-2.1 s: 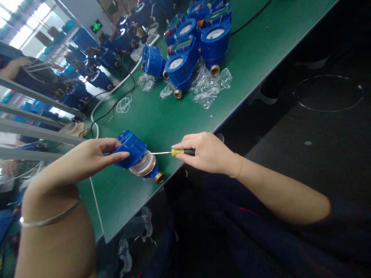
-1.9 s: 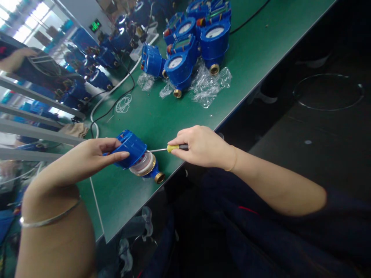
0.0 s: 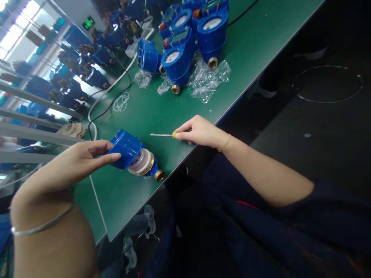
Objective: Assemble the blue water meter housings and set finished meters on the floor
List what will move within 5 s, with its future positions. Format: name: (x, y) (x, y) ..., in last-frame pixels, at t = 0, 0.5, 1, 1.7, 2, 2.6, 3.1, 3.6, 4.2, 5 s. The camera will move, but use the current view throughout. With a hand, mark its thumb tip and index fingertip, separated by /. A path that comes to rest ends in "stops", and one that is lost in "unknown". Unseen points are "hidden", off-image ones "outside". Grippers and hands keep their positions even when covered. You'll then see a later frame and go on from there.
blue water meter: (133, 154) (133, 154) (127, 160) stops
yellow and black screwdriver: (176, 135) (170, 146) (174, 171) (169, 164) (173, 173) (166, 132) (164, 143) stops
left hand: (119, 157)/(119, 156) (121, 157)/(121, 156) (115, 175)/(115, 172) (116, 181)/(119, 175) (117, 181)/(119, 174) (115, 181)/(120, 171) (119, 180)/(124, 169) (120, 181)/(125, 171) (118, 183)/(121, 174) (115, 179)/(118, 172)
right hand: (174, 137)/(171, 138) (172, 146)/(168, 144) (175, 175)/(171, 169) (169, 169)/(166, 164) (174, 177)/(169, 171) (165, 136)/(164, 133) (138, 169)/(139, 167) (140, 161)/(139, 164) (138, 165)/(137, 167) (135, 157)/(139, 158)

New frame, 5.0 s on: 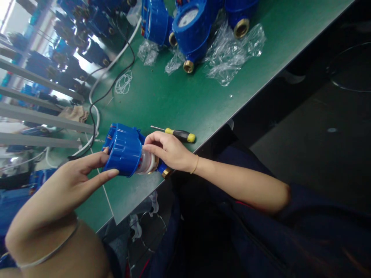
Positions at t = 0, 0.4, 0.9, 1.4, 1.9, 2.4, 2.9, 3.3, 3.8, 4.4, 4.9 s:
blue water meter: (130, 152) (129, 150) (128, 147) (131, 154) (119, 160) (126, 157) (135, 156) (133, 156) (140, 157) (129, 159) (135, 156)
clear plastic film: hidden hidden hidden hidden (124, 166) (132, 163) (139, 160) (137, 162) (135, 164) (132, 166) (139, 163)
left hand: (119, 171)/(122, 163) (117, 168)/(121, 157) (116, 159)/(120, 154) (137, 173)/(130, 163) (127, 179)/(131, 174) (145, 175)/(122, 182) (154, 163)/(124, 172) (152, 165)/(135, 173) (151, 168)/(135, 177) (148, 170)/(131, 178) (153, 167)/(133, 176)
right hand: (140, 147)/(144, 150) (151, 161)/(146, 152) (149, 165)/(134, 162) (158, 141)/(151, 140) (125, 162)/(128, 164) (132, 162)/(134, 168) (105, 150)/(109, 152) (123, 159)/(127, 158) unknown

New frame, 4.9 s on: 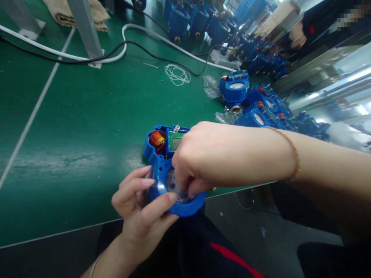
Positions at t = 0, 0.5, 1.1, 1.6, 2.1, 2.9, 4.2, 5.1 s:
blue water meter: (175, 171) (173, 171) (177, 170) (175, 170) (176, 169) (176, 171) (179, 169) (209, 177)
yellow and black screwdriver: (211, 188) (211, 188) (211, 188) (211, 188) (211, 188) (211, 188) (211, 188) (256, 237)
clear plastic film: (179, 185) (175, 185) (177, 184) (178, 184) (178, 185) (178, 185) (184, 177) hidden
left hand: (174, 193)/(169, 201) (172, 196)/(166, 202) (176, 196)/(170, 200) (174, 194)/(167, 202) (176, 196)/(168, 203) (179, 198)/(170, 203) (188, 211)/(184, 196) (224, 175)/(194, 165)
right hand: (188, 188)/(189, 188) (185, 168)/(189, 171) (187, 188)/(190, 190) (186, 166)/(186, 166) (186, 191)/(190, 196) (190, 191)/(189, 191) (202, 171)/(208, 152) (258, 244)/(262, 233)

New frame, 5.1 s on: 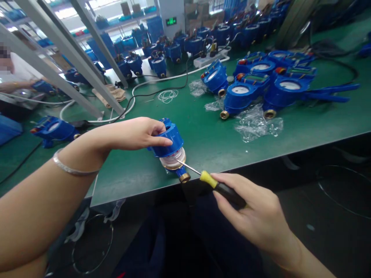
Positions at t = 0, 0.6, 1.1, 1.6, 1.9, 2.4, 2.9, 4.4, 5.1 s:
blue water meter: (169, 148) (170, 148) (172, 148) (174, 147) (175, 147) (167, 150) (160, 149) (162, 149) (163, 152)
yellow and black screwdriver: (210, 181) (194, 160) (191, 155) (212, 167) (231, 148) (185, 136) stops
clear plastic film: hidden hidden hidden hidden hidden (171, 151) (167, 153) (210, 110) hidden
right hand: (219, 190)/(213, 177) (200, 166)/(192, 156) (194, 161)/(191, 152) (219, 167)/(212, 159) (232, 153)/(232, 145) (166, 155)/(167, 149) (162, 146)/(166, 148) (210, 92)/(214, 97) (170, 159)/(181, 139)

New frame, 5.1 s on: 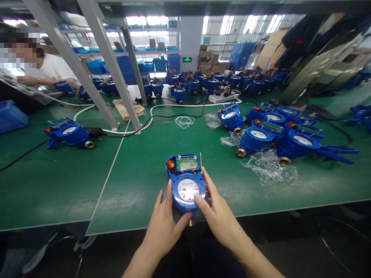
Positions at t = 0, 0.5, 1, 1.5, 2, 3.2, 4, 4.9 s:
blue water meter: (187, 184) (193, 177) (91, 158) (66, 159) stops
blue water meter: (259, 138) (259, 138) (259, 138) (259, 138) (259, 138) (259, 134) hidden (163, 182)
left hand: (183, 210)/(169, 179) (173, 194)/(178, 190) (186, 198)/(187, 195) (173, 194)/(177, 196) (219, 187)/(209, 173) (270, 141)/(251, 131) unknown
right hand: (195, 194)/(202, 171) (199, 174)/(202, 165) (93, 151)/(92, 143) (88, 158)/(94, 151) (246, 175)/(238, 168) (275, 176)/(271, 171) (238, 158)/(236, 149) (195, 188)/(198, 174)

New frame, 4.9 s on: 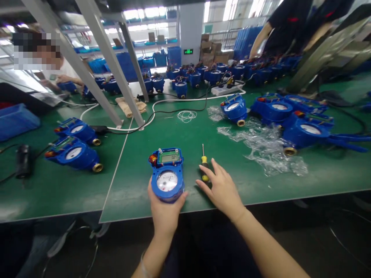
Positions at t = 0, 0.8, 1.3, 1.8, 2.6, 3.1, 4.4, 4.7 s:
yellow and black screwdriver: (205, 163) (212, 189) (212, 209) (203, 220) (207, 221) (197, 220) (209, 220) (213, 218)
blue water meter: (168, 175) (169, 176) (170, 172) (169, 172) (170, 171) (174, 171) (178, 170) (178, 170)
left hand: (185, 190)/(154, 178) (164, 202)/(173, 187) (165, 191)/(163, 174) (166, 187)/(162, 173) (169, 185)/(164, 171) (177, 183)/(165, 169) (185, 177)/(169, 168) (184, 177)/(168, 169)
right hand: (198, 180)/(201, 167) (216, 197)/(212, 183) (214, 215)/(209, 208) (203, 225)/(202, 218) (208, 227)/(207, 218) (201, 227)/(199, 219) (211, 225)/(209, 216) (216, 223)/(216, 215)

